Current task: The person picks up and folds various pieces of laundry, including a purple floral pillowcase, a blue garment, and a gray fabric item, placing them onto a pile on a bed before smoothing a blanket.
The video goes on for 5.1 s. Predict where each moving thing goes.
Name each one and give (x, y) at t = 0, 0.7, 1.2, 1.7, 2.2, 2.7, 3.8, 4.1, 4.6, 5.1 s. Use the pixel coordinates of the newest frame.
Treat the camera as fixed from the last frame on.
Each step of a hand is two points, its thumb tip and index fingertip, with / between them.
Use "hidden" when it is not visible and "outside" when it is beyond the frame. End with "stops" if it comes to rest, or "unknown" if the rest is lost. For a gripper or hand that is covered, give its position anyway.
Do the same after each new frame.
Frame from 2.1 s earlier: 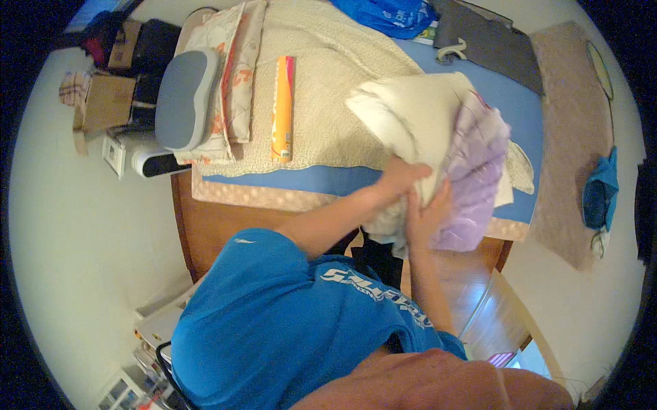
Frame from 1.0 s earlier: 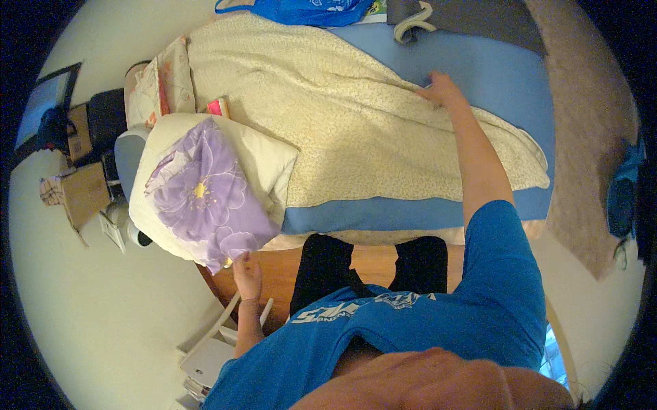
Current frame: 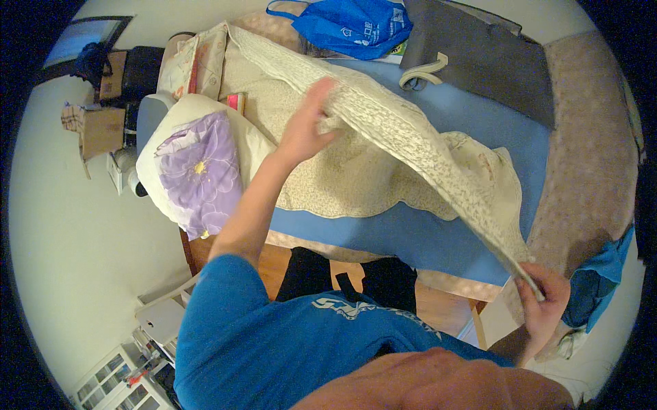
cream textured blanket: (380, 143) (386, 108) (388, 121) (393, 129) (393, 130) (401, 134) (395, 129) (386, 134) stops
left hand: (338, 125)/(332, 84) (409, 113)/(405, 95) (389, 170)/(383, 154) (396, 164)/(389, 142) (394, 166)/(390, 141) (387, 110)/(380, 93) (386, 120)/(380, 102) (383, 120)/(376, 101) (394, 117)/(384, 97) (357, 145)/(346, 126)
right hand: (523, 282)/(530, 266) (548, 50)/(564, 44) (520, 125)/(533, 130) (534, 165)/(539, 169) (535, 194)/(540, 198) (553, 190)/(557, 195) (534, 42)/(549, 47) (431, 58)/(437, 36) (439, 89)/(449, 72) (514, 172)/(533, 169)

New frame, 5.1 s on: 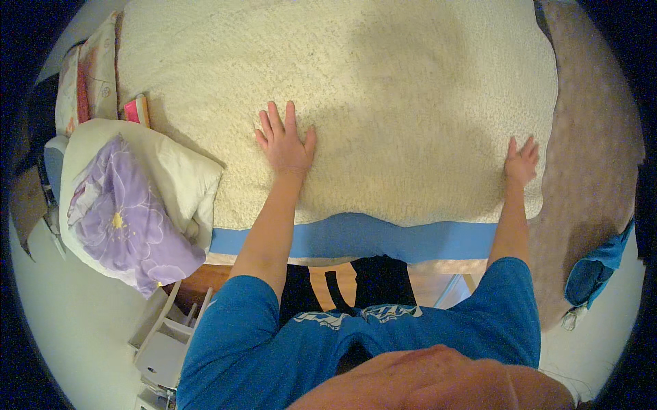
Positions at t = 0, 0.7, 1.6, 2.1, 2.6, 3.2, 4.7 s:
purple floral fabric: (127, 218) (127, 218) (127, 218) (132, 222) (119, 231) (122, 225) (183, 249)
white folded quilt: (169, 179) (169, 179) (169, 179) (169, 179) (169, 179) (135, 174) (140, 190)
cream textured blanket: (344, 102) (338, 116) (292, 68) stops
left hand: (311, 129)/(291, 105) (300, 230)/(290, 212) (222, 264)/(218, 258) (134, 245)/(117, 241) (118, 249)/(116, 243) (115, 245)/(110, 231) (114, 251)/(100, 237)
right hand: (511, 140)/(531, 136) (498, 199)/(498, 201) (386, 253)/(387, 247) (368, 255)/(372, 249) (337, 276)/(342, 271) (336, 277)/(342, 271) (238, 267)/(231, 253)

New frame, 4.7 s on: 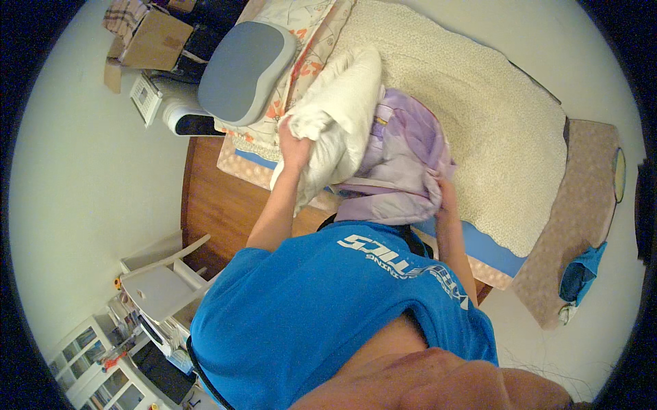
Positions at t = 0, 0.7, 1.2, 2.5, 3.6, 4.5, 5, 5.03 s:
purple floral fabric: (400, 156) (530, 214) (517, 215) stops
white folded quilt: (331, 118) (331, 117) (373, 139) (417, 78) (412, 146) (404, 152) (444, 146) (444, 148)
left hand: (313, 131)/(298, 116) (306, 135)/(286, 126) (386, 208)/(390, 187) (224, 118)/(212, 111) (323, 162)/(308, 158) (308, 188)/(306, 184) (457, 247)/(465, 224) (456, 248)/(463, 227)
right hand: (429, 178)/(423, 172) (507, 226)/(523, 213) (417, 160)/(413, 160) (576, 205)/(583, 199) (463, 257)/(466, 252) (459, 250)/(461, 246) (454, 263)/(455, 261) (456, 262)/(456, 260)

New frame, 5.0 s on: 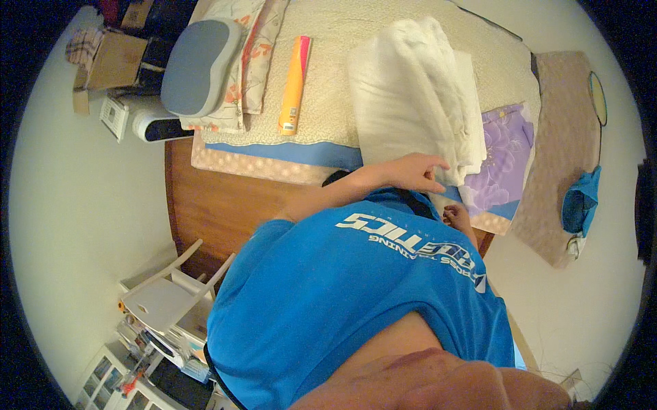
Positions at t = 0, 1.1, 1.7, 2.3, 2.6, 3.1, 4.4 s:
white folded quilt: (413, 102) (416, 110) (410, 109) (411, 109) (394, 109) (428, 112) (429, 122)
left hand: (434, 184)/(438, 163) (349, 131)/(356, 137) (343, 123)/(348, 131) (372, 131)/(365, 125) (382, 138)/(372, 124) (460, 170)/(472, 155) (414, 72)/(398, 70)
right hand: (445, 211)/(445, 209) (425, 137)/(428, 126) (418, 149)/(432, 139) (385, 124)/(394, 108) (391, 122)/(385, 118) (479, 172)/(474, 170) (451, 185)/(437, 181)

